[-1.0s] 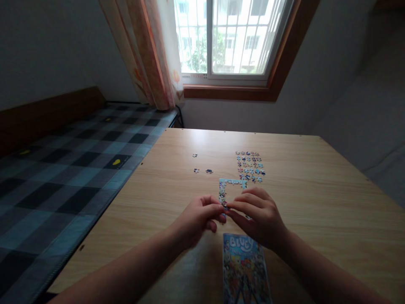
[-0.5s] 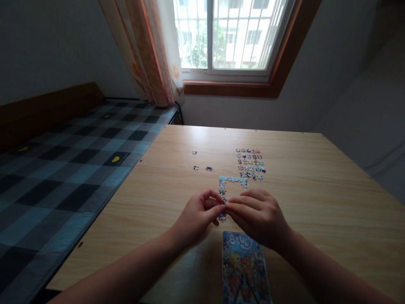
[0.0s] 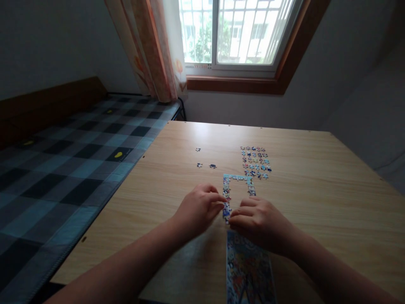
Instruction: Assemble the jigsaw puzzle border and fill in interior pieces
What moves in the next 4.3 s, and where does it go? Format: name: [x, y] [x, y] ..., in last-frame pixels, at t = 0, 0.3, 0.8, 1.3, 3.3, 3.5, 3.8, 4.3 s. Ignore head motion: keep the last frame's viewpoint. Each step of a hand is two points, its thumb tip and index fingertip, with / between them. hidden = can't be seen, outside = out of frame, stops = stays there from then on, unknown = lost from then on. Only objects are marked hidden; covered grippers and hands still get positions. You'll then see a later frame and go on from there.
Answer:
left hand: [222, 205]/[227, 204] [225, 209]/[227, 209] [225, 210]/[227, 209] [225, 208]/[227, 207] [201, 162]/[201, 161] [202, 165]/[201, 162] [198, 159]/[198, 159] [199, 149]/[196, 149]

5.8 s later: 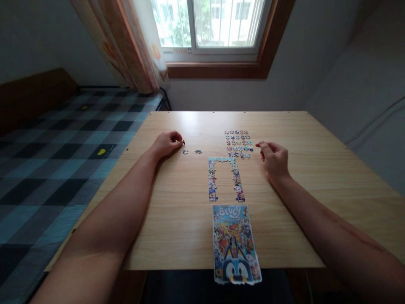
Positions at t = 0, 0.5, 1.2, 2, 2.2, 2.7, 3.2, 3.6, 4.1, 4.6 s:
blue and cream edge puzzle piece: [183, 141] [218, 174] [216, 195] stops
left hand: [182, 143]/[182, 142] [218, 169]/[220, 166] [219, 192]/[219, 189] [213, 189]/[215, 190] [214, 194]/[215, 193] [212, 195]/[211, 194] [213, 195]/[211, 195] [213, 194]/[210, 195] [212, 198]/[205, 197] [197, 164]/[197, 163]

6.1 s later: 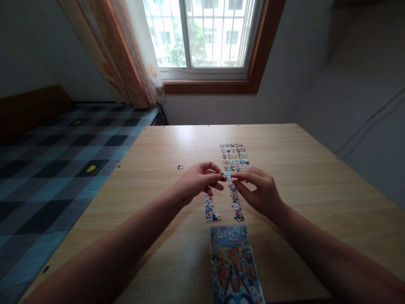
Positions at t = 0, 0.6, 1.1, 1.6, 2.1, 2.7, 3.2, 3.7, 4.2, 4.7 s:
dark navy edge puzzle piece: [225, 178] [227, 181] [227, 211] [223, 217] stops
blue and cream edge puzzle piece: [180, 167] [180, 167] [180, 167] [180, 167] [180, 167] [180, 167] [180, 169] [175, 180] [202, 186] [215, 201]
left hand: [224, 176]/[220, 174] [229, 178]/[221, 182] [218, 202]/[218, 204] [214, 222]/[215, 219] [213, 221]/[216, 220] [184, 175]/[185, 176] [180, 171]/[181, 168] [173, 182]/[173, 183] [201, 186]/[197, 187] [215, 200]/[212, 197]
right hand: [235, 182]/[231, 179] [232, 187]/[231, 187] [233, 211]/[230, 217] [229, 219]/[227, 225] [230, 219]/[228, 225] [239, 182]/[237, 184] [242, 176]/[240, 177] [237, 183]/[235, 184] [228, 193]/[225, 192] [217, 206]/[217, 208]

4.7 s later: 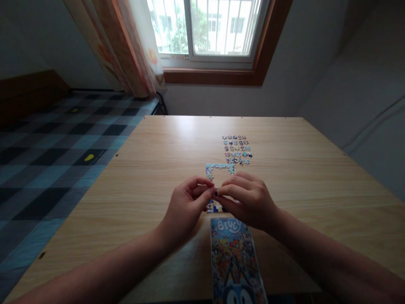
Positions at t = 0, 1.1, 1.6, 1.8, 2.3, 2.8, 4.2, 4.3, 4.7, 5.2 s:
blue and cream edge puzzle piece: [216, 192] [223, 198] [232, 207] [231, 207] [231, 208] [233, 208] stops
left hand: [217, 191]/[213, 188] [225, 201]/[222, 198] [219, 209]/[225, 209] [219, 210]/[224, 210] [220, 209]/[225, 210] [222, 212]/[231, 208] [227, 215]/[234, 211] [226, 215]/[233, 211] [224, 209]/[232, 206] [202, 180]/[197, 162]
right hand: [218, 197]/[218, 199] [231, 202]/[225, 205] [238, 210]/[238, 218] [237, 210]/[237, 217] [238, 211]/[235, 215] [248, 211]/[245, 217] [243, 213]/[241, 214] [243, 212]/[241, 214] [245, 212]/[241, 211] [252, 184]/[250, 186]

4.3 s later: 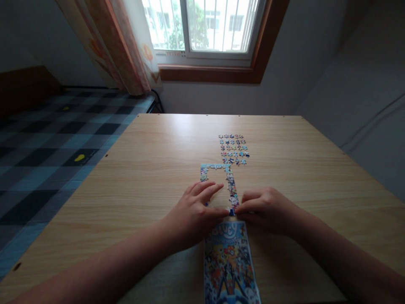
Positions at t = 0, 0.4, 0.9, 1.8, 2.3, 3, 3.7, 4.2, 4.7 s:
left hand: [221, 219]/[229, 215] [219, 213]/[227, 210] [196, 182]/[192, 163] [197, 181]/[194, 163] [188, 161]/[179, 148] [182, 154]/[177, 142] [204, 200]/[185, 206] [204, 223]/[183, 219] [198, 186]/[179, 195]
right hand: [239, 216]/[236, 218] [240, 216]/[237, 215] [248, 186]/[246, 188] [238, 197]/[234, 171] [239, 198]/[236, 167] [241, 218]/[250, 215] [240, 223]/[245, 221] [238, 220]/[242, 219] [245, 193]/[251, 194]

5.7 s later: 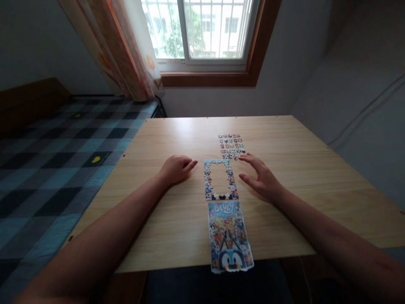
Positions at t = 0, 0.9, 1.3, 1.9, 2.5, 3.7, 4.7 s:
left hand: [197, 163]/[185, 172] [192, 162]/[186, 166] [192, 160]/[187, 149] [187, 147]/[181, 139] [185, 142]/[178, 136] stops
right hand: [241, 176]/[239, 160] [249, 160]/[254, 149] [257, 151]/[260, 144] [253, 144]/[258, 138] [251, 140]/[255, 134] [245, 149]/[240, 150] [248, 158]/[250, 161]

